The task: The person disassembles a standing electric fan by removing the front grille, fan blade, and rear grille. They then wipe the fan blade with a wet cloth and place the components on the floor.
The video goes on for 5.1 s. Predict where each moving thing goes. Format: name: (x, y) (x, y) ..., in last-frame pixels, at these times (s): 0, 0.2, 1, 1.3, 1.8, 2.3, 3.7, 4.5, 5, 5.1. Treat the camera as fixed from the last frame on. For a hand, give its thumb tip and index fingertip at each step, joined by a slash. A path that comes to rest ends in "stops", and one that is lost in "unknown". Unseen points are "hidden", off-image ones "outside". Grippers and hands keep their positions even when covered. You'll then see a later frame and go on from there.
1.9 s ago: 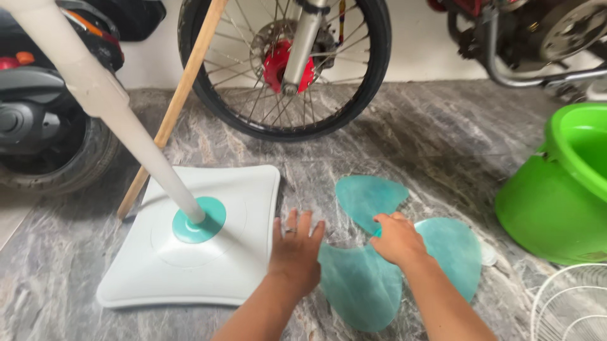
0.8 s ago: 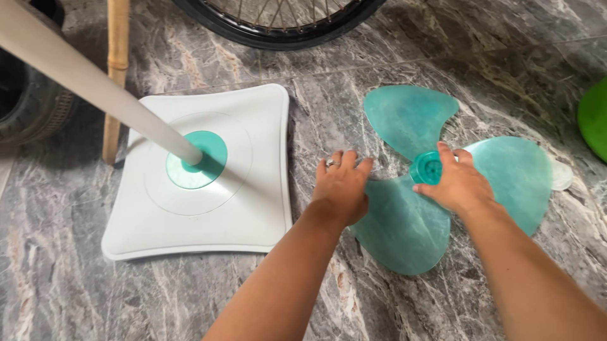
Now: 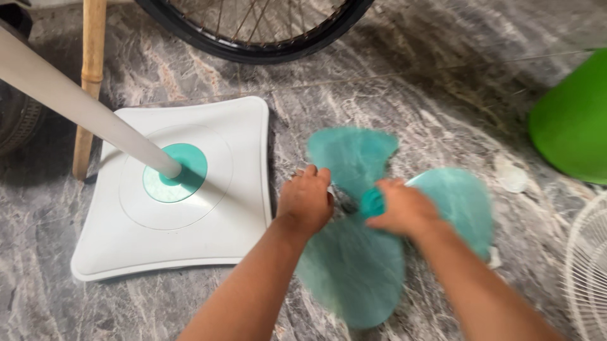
teal three-blade fan propeller: (376, 203) (346, 210) (340, 207) (340, 210) (332, 205) (336, 202) (382, 190) stops
green plastic bucket: (574, 121) (574, 121) (574, 121) (574, 121) (574, 121) (574, 121) outside outside outside outside
dark blue fringed cloth: hidden hidden hidden hidden hidden hidden (586, 139) (523, 157) (564, 142) (572, 128)
round white plastic cap: (513, 179) (513, 179) (513, 179) (513, 179) (556, 187) outside hidden hidden hidden hidden
left hand: (326, 197)/(323, 184) (320, 194)/(320, 181) (373, 223)/(388, 188) (374, 229)/(381, 198) (371, 224)/(374, 201) (367, 223)/(372, 199) (545, 137)/(478, 82) (532, 184)/(483, 113) (577, 153)/(502, 87) (590, 144)/(509, 71)
right hand: (368, 226)/(377, 180) (347, 236)/(351, 196) (488, 247)/(476, 228) (495, 211)/(507, 189) (509, 215)/(520, 187) outside (550, 199)/(540, 173) (518, 198)/(530, 186) outside outside

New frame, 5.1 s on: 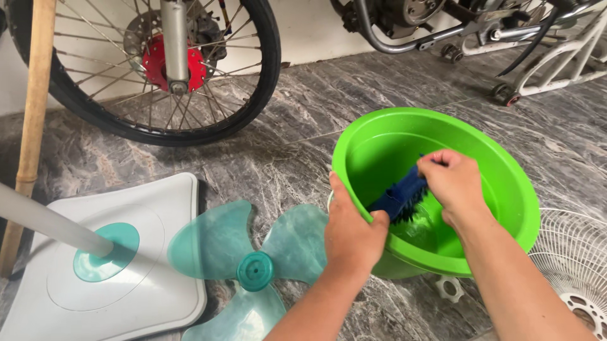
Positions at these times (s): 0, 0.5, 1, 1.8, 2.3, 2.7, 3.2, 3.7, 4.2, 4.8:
dark blue fringed cloth: (402, 196) (420, 158) (412, 170) (409, 192) (406, 193) (404, 197) (417, 203) (418, 207) (401, 179) (408, 196)
left hand: (381, 213)/(326, 171) (398, 195)/(382, 149) (392, 167)/(394, 149) (401, 225)/(403, 140) (388, 206)/(392, 196) (398, 207)/(404, 195) (405, 203)/(404, 203) (401, 191)/(404, 186) (386, 205)/(387, 166) (391, 200)/(394, 188)
right hand: (421, 165)/(420, 165) (466, 130)/(466, 120) (394, 216)/(437, 137) (413, 204)/(413, 168) (407, 206)/(399, 153) (412, 207)/(400, 165) (419, 210)/(421, 197) (403, 227)/(409, 200) (407, 212)/(391, 148) (402, 206)/(410, 186)

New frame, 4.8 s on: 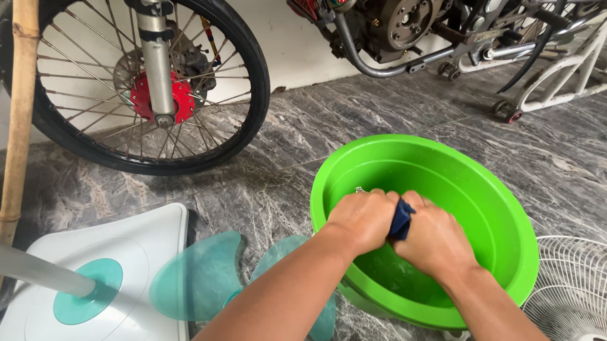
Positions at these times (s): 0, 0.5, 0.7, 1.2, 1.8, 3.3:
dark blue fringed cloth: (401, 220) (413, 226) (405, 220) (359, 177) (75, 254) hidden
left hand: (383, 225)/(387, 211) (400, 207)/(397, 206) (391, 196)/(393, 188) (321, 167)/(324, 149) (44, 172)/(72, 165) unknown
right hand: (395, 231)/(403, 208) (392, 236)/(398, 224) (382, 229)/(399, 214) (387, 139)/(376, 151) (108, 239)/(121, 159) unknown

